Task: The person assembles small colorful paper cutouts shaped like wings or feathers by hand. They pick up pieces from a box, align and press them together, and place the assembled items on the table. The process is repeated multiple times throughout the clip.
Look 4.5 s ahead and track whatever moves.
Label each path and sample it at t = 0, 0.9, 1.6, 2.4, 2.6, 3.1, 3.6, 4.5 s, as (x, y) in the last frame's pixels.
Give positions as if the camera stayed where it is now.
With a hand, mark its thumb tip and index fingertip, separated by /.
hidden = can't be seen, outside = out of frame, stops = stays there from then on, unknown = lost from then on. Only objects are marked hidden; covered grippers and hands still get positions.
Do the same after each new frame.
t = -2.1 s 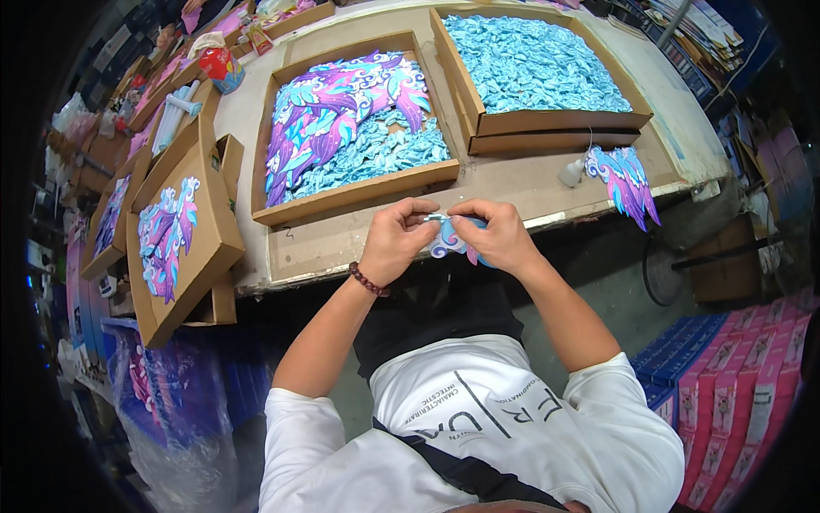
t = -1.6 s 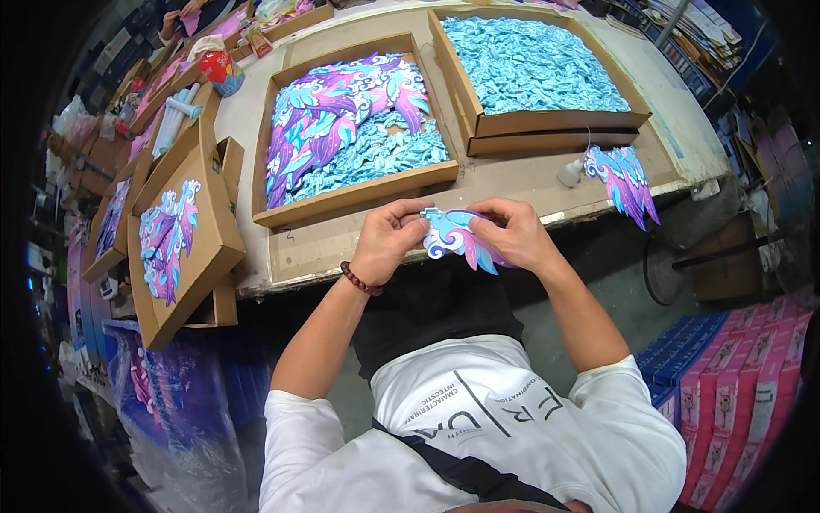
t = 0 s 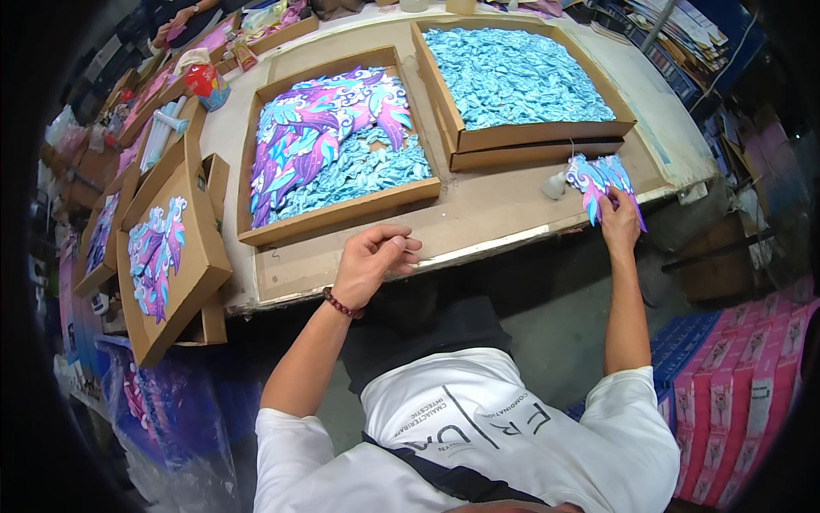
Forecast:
purple, pink and blue paper wing: (389, 113) (389, 113) (382, 101) (368, 125) (373, 182) (389, 244) (380, 255) (382, 253)
small light blue plastic clip: hidden hidden (330, 188) (308, 219) (317, 220) (335, 222) (351, 236) (360, 239)
left hand: (399, 238)/(407, 230) (376, 163)/(380, 151) (326, 186)/(335, 172) (301, 217)/(311, 209) (308, 219)/(318, 211) (317, 220)/(329, 216) (334, 231)/(346, 229) (354, 248)/(359, 234)
right hand: (603, 197)/(610, 189) (604, 194)/(606, 186) (375, 130)/(380, 116) (377, 125)/(372, 96) (374, 173)/(367, 157) (381, 225)/(378, 216) (366, 243)/(370, 227) (372, 244)/(376, 230)

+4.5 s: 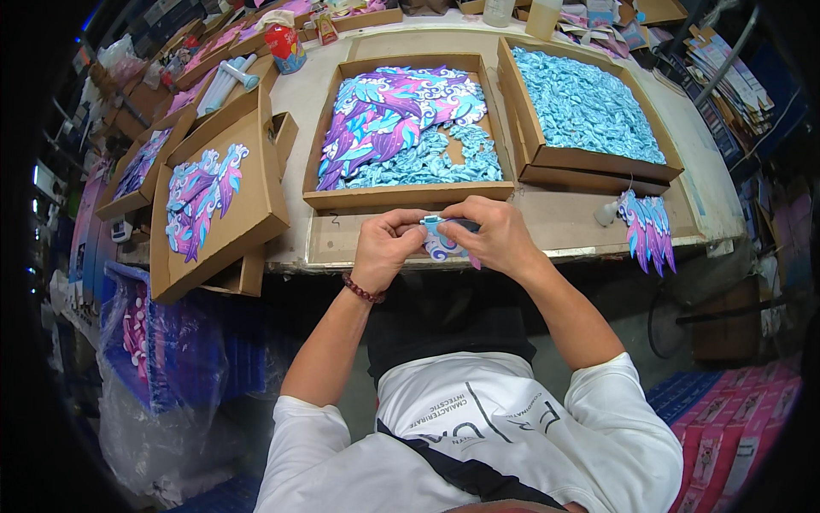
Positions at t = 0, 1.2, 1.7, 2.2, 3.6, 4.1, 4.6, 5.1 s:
purple, pink and blue paper wing: (448, 240) (448, 240) (446, 239) (447, 237) (449, 237) (457, 247) (458, 244) (480, 264)
small light blue plastic clip: (430, 222) (432, 223) (432, 222) (432, 216) (428, 218) (432, 211) (427, 207) (468, 228)
left hand: (423, 230)/(428, 218) (424, 232)/(429, 221) (426, 231)/(430, 220) (426, 223)/(430, 214) (430, 222)/(426, 215) (424, 219)/(427, 211) (418, 214)/(422, 208) (459, 232)/(464, 226)
right hand: (443, 228)/(448, 217) (440, 230)/(444, 217) (437, 229)/(444, 217) (443, 227)/(444, 218) (440, 223)/(440, 223) (449, 218)/(441, 216) (473, 202)/(460, 209) (491, 240)/(477, 232)

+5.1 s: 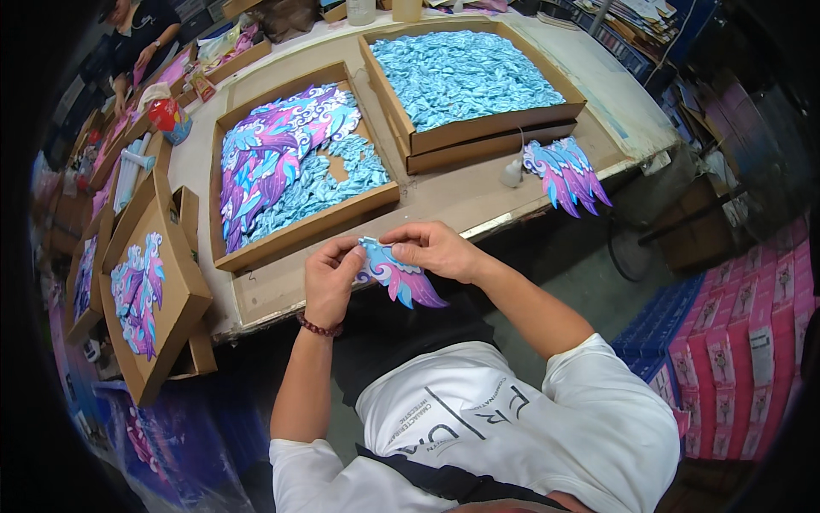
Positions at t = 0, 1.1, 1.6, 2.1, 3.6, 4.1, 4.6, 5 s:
purple, pink and blue paper wing: (395, 272) (499, 232) (545, 180) stops
small light blue plastic clip: (368, 242) (481, 196) hidden hidden hidden hidden hidden hidden
small white glue bottle with long nozzle: (512, 173) (512, 173) (512, 173) (512, 173) (535, 193) (533, 192) (518, 207) (500, 207)
left hand: (360, 249)/(365, 241) (418, 242)/(423, 237) (403, 257)/(410, 252) (398, 260)/(405, 255) (457, 117)/(481, 113) (440, 77)/(440, 69) (442, 200)/(446, 188) (425, 225)/(434, 198)
right hand: (392, 247)/(379, 242) (509, 224)/(506, 212) (555, 172)/(556, 163) (547, 173)/(553, 163) (532, 195)/(535, 180) (532, 191)/(533, 177) (520, 198)/(516, 186) (493, 209)/(494, 193)

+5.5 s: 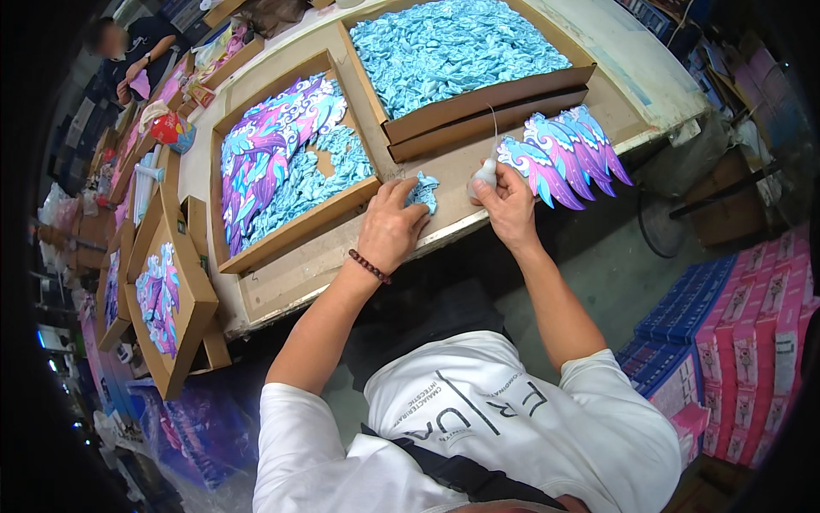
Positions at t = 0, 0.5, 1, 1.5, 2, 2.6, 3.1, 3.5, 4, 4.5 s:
small white glue bottle with long nozzle: (484, 181) (490, 176) (507, 191) (509, 197) (510, 205) (515, 206) (516, 207) (513, 213) (498, 221) (475, 233)
left hand: (420, 217)/(427, 204) (433, 210)/(435, 205) (415, 211)/(420, 197) (408, 214)/(404, 204) (400, 231)/(395, 227) (417, 206)/(416, 197) (416, 197)/(415, 195) (372, 227)/(370, 226) (367, 232)/(366, 229) (361, 239)/(361, 236)
right hand: (476, 181)/(478, 164) (478, 179)/(484, 160) (496, 196)/(504, 177) (502, 204)/(506, 183) (503, 211)/(511, 193) (509, 211)/(515, 196) (512, 211)/(517, 196) (508, 217)/(512, 201) (492, 229)/(499, 210) (468, 241)/(476, 223)

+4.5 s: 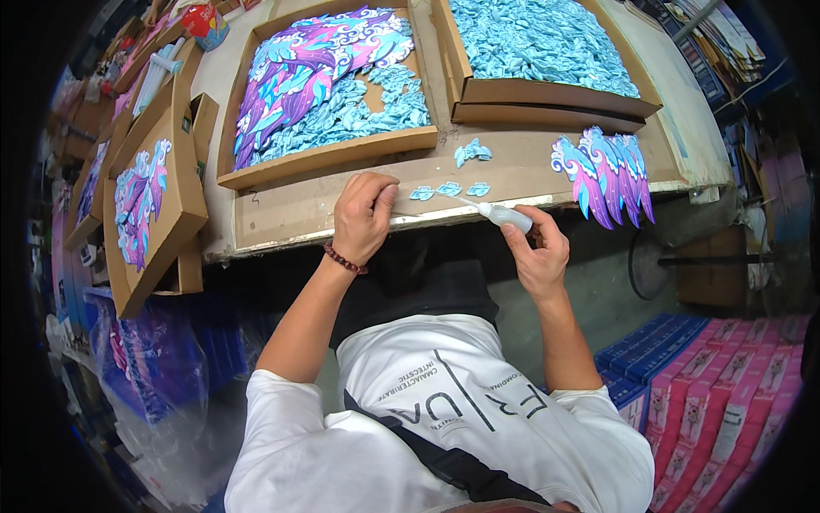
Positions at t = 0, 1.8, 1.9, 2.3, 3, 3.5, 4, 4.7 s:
small white glue bottle with long nozzle: (507, 218) (510, 218) (510, 218) (514, 218) (528, 218) (529, 217) (535, 221) (537, 221)
right hand: (504, 224)/(516, 209) (506, 224)/(516, 209) (506, 224)/(516, 209) (510, 224)/(522, 209) (523, 223)/(535, 209) (524, 221)/(536, 207) (530, 226)/(543, 211) (531, 227)/(545, 211)

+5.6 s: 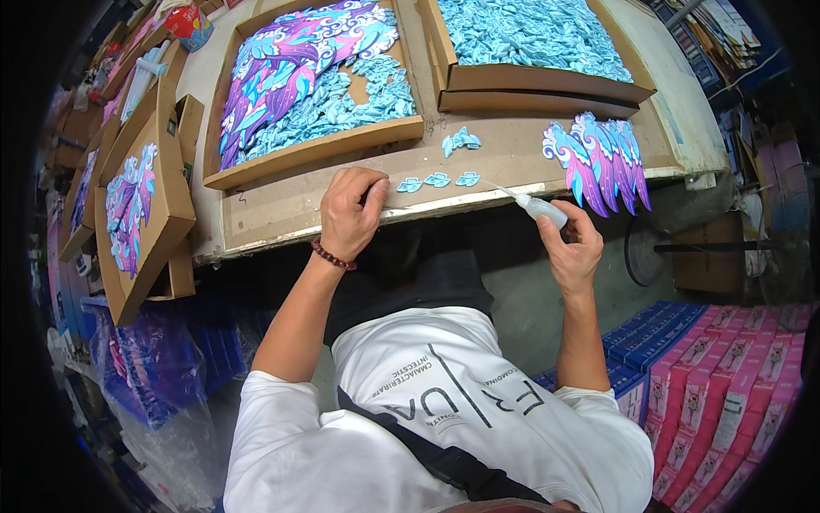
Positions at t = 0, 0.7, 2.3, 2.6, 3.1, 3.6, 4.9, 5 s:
small white glue bottle with long nozzle: (545, 212) (545, 212) (550, 213) (563, 208) (537, 144) (498, 120) stops
right hand: (541, 216)/(552, 202) (541, 218)/(554, 202) (547, 219)/(559, 205) (560, 212)/(572, 194) (525, 150)/(535, 131) (493, 126)/(504, 104) (538, 144)/(554, 130) (549, 136)/(554, 126)

